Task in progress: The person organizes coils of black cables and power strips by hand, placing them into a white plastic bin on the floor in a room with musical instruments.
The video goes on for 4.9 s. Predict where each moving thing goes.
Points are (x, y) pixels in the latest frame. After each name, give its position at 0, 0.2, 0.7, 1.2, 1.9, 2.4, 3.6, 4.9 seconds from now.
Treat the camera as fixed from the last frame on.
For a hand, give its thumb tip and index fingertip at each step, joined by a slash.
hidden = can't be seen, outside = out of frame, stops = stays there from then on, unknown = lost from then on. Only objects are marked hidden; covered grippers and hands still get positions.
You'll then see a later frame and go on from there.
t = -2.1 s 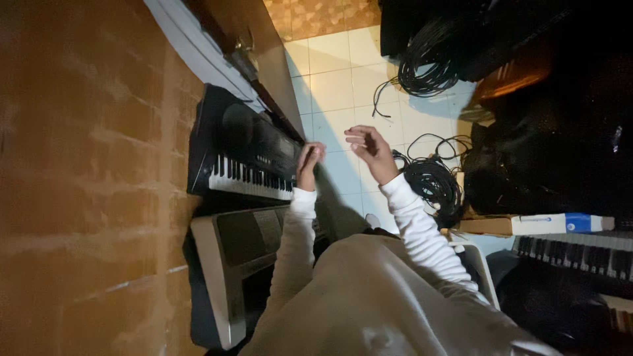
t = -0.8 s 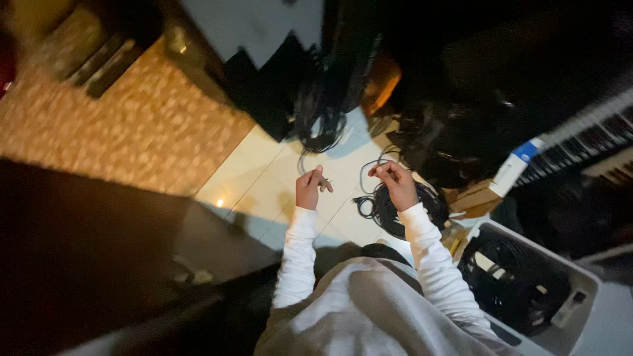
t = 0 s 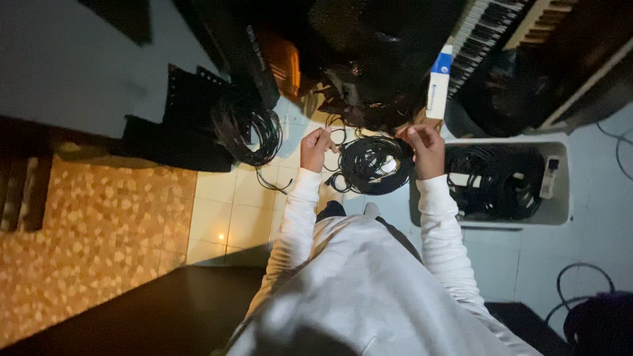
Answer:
large black cable coil with blue tie: (379, 165) (379, 165) (379, 165) (379, 165) (379, 165) (379, 165) (379, 165) (413, 168)
small black cable coil with beige power strip: (360, 163) (360, 163) (360, 163) (360, 163) (360, 163) (384, 133) (387, 144) (377, 151)
left hand: (329, 129)/(328, 144) (351, 120)/(351, 133) (369, 119)/(370, 131) (370, 135)/(372, 142) (367, 169)/(366, 166) (369, 173)/(357, 159) (379, 175)/(371, 168) (385, 171)/(375, 167)
right hand: (411, 129)/(409, 131) (424, 128)/(422, 130) (443, 134)/(438, 138) (433, 135)/(431, 137) (402, 168)/(403, 169) (391, 171)/(395, 168) (376, 171)/(396, 173) (396, 187)/(402, 177)

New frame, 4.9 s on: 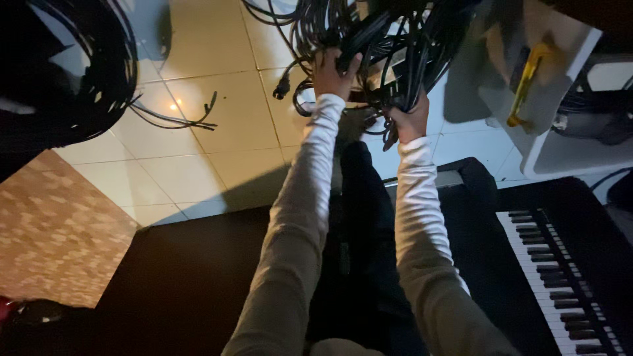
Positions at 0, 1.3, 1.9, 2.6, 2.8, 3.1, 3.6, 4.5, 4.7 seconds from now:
large black cable coil with blue tie: (425, 54) (422, 73) (436, 122) (403, 205) (395, 263) hidden hidden hidden hidden
small black cable coil with beige power strip: (331, 35) (320, 63) stops
left hand: (360, 58)/(336, 48) (411, 122)/(400, 96) (360, 127)/(345, 110) (355, 119)/(368, 134) (352, 141)/(358, 130) (391, 248)/(375, 181) (354, 286)/(344, 233) outside unknown
right hand: (387, 105)/(399, 78) (426, 97)/(414, 80) (425, 138)/(425, 127) (375, 168)/(371, 158) (369, 184)/(366, 171) (379, 241)/(371, 218) outside/(349, 337) (372, 238)/(402, 180) (279, 281)/(283, 217)

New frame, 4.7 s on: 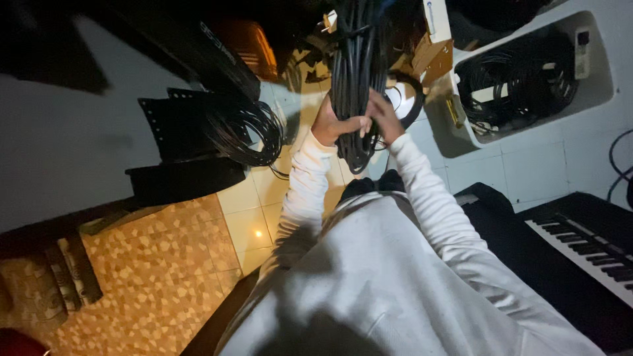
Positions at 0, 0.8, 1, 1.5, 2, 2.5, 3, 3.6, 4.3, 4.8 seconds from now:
large black cable coil with blue tie: (358, 84) (424, 79) (450, 79) (513, 97) (605, 146) outside outside outside outside outside
left hand: (363, 122)/(363, 98) (367, 143)/(404, 97) (377, 138)/(421, 101) (424, 105)/(461, 87) (538, 103)/(550, 73) (587, 125)/(597, 98) outside outside outside outside
right hand: (367, 111)/(366, 91) (461, 43)/outside (499, 45)/(513, 29) (567, 104)/(584, 94) outside outside outside outside outside outside

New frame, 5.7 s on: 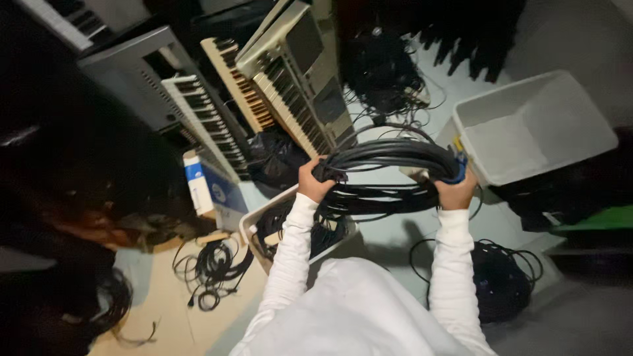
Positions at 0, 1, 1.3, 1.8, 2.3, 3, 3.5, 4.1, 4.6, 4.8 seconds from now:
large black cable coil with blue tie: (388, 176) (330, 229) (342, 238) (379, 254) (397, 278) (374, 267) (361, 264) stops
left hand: (334, 179)/(327, 162) (287, 255)/(275, 248) (299, 263)/(285, 251) (346, 285)/(333, 276) (370, 311)/(355, 304) (346, 289)/(342, 288) (346, 281)/(340, 283) (353, 285)/(334, 295) (356, 268)/(333, 263) (351, 277)/(330, 279)
right hand: (433, 176)/(444, 163) (363, 198)/(366, 180) (377, 213)/(381, 194) (415, 238)/(421, 219) (426, 259)/(429, 237) (389, 249)/(387, 235) (366, 242)/(365, 231) (369, 244)/(365, 230) (372, 240)/(366, 218) (369, 239)/(364, 218)

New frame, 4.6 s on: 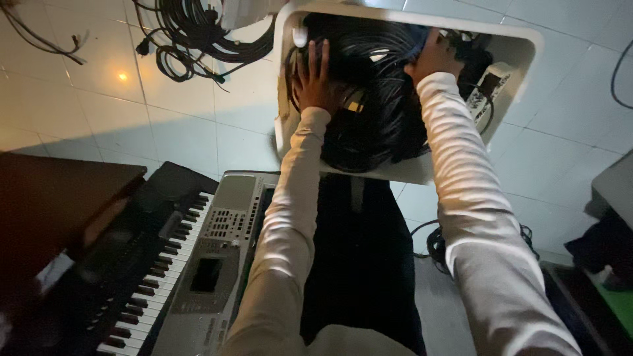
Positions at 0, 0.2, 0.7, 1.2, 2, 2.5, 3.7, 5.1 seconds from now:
large black cable coil with blue tie: (364, 94) (361, 94) (360, 70) (363, 73) (360, 81) (355, 80) (346, 88) (344, 80)
left hand: (350, 84)/(325, 44) (333, 89)/(300, 64) (324, 119)/(304, 112) (315, 112)/(299, 104) (325, 109)/(290, 117) (359, 109)/(316, 93) (383, 136)/(391, 102) (405, 118)/(406, 85)
right hand: (408, 68)/(441, 22) (406, 62)/(440, 19) (410, 83)/(448, 55) (407, 97)/(439, 82) (400, 80)/(433, 58) (404, 73)/(428, 54) (395, 51)/(415, 37) (420, 130)/(444, 121)

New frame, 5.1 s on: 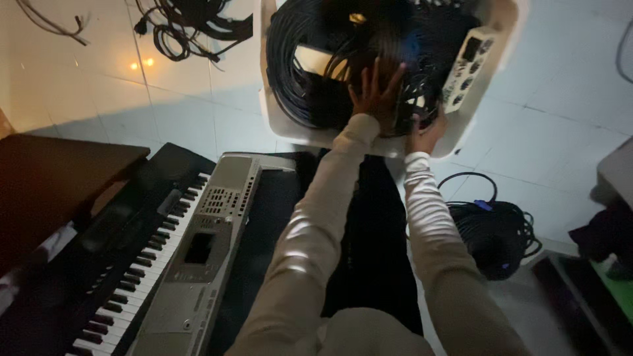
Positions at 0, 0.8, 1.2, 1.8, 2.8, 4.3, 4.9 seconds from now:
large black cable coil with blue tie: (338, 59) (300, 49) (300, 49) (300, 49) (300, 49) hidden hidden
left hand: (401, 100)/(401, 64) (312, 113)/(318, 120) (222, 151)/(226, 170) outside outside outside outside
right hand: (417, 113)/(442, 104) (385, 112)/(372, 123) (258, 163)/(272, 172) (2, 147)/(24, 144) outside outside outside

